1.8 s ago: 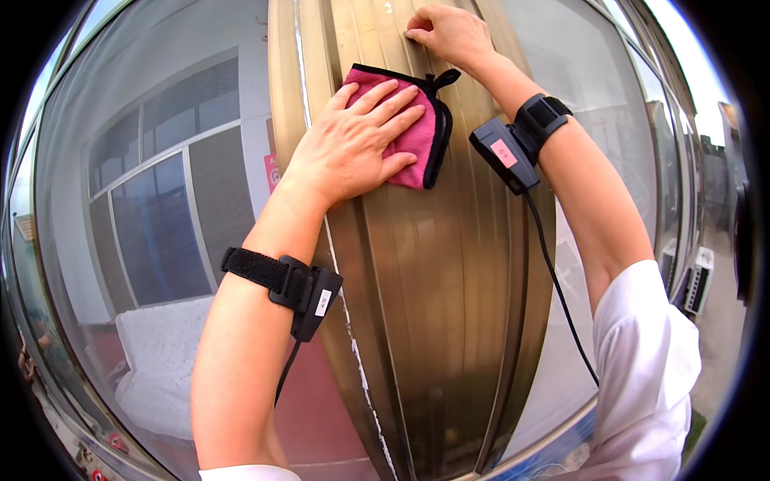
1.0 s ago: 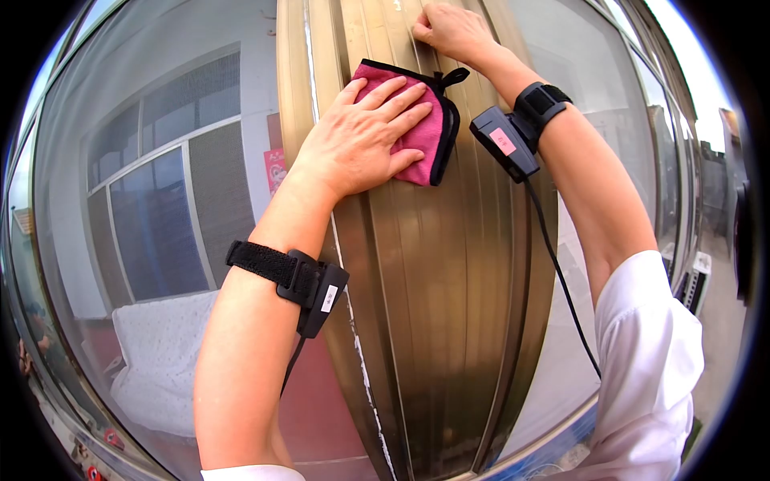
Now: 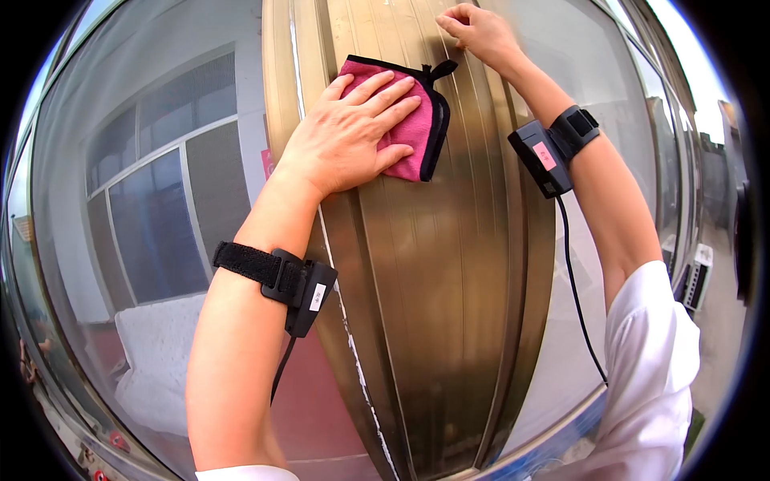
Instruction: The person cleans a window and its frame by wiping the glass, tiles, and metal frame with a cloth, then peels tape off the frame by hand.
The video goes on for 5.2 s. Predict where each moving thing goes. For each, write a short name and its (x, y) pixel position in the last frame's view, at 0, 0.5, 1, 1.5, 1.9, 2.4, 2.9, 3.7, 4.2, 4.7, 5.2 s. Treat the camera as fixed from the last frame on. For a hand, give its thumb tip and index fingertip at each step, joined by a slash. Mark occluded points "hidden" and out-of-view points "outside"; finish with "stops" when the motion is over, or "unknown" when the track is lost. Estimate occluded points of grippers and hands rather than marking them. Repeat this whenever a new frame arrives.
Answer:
pink cloth with black trim: (395, 117) (407, 153) (404, 135) (402, 118) stops
left hand: (406, 144)/(419, 93) (413, 145)/(420, 90) (427, 166)/(434, 112) (407, 143)/(422, 94) stops
right hand: (442, 23)/(452, 25) (526, 275)/(530, 274) (530, 227)/(525, 211) (464, 39)/(464, 33) (432, 35)/(450, 34) (432, 32)/(447, 36) (429, 24)/(444, 26) (436, 28)/(451, 29) stops

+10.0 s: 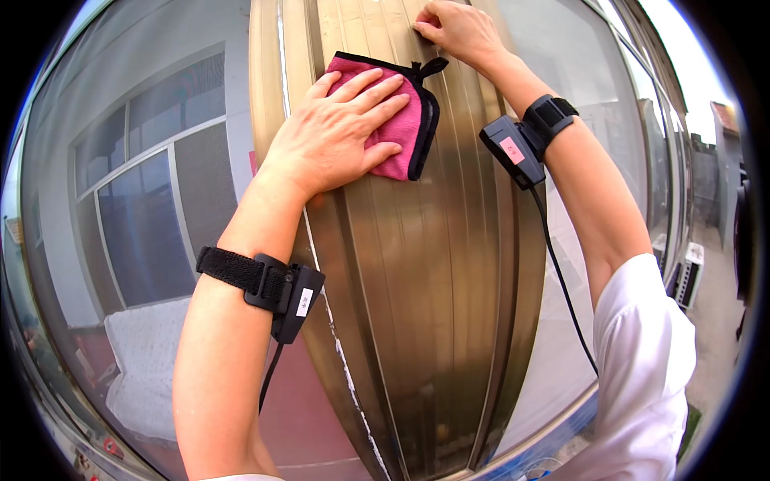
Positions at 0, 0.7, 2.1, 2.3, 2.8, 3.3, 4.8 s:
right hand: (420, 25)/(426, 22) (429, 23)/(440, 27) (421, 20)/(430, 23) (426, 18)/(433, 27) (436, 17)/(440, 24) (427, 14)/(430, 12) (423, 24)/(434, 22)

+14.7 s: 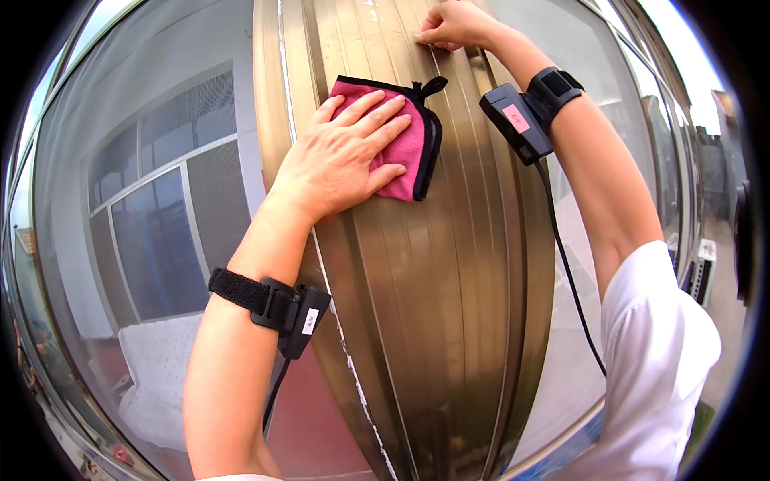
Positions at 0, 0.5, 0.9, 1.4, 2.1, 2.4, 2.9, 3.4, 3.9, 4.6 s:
pink cloth with black trim: (386, 136) (387, 136) (387, 136) (386, 136) (385, 134) (384, 134) (377, 121) (376, 127) (375, 133) (385, 137)
right hand: (421, 39)/(430, 43) (418, 38)/(427, 42) (423, 36)/(429, 44) (428, 33)/(431, 34) (426, 35)/(424, 30) (419, 36)/(425, 36) (417, 25)/(419, 20) (418, 33)/(429, 32) (414, 34)/(418, 33) (420, 33)/(429, 32)

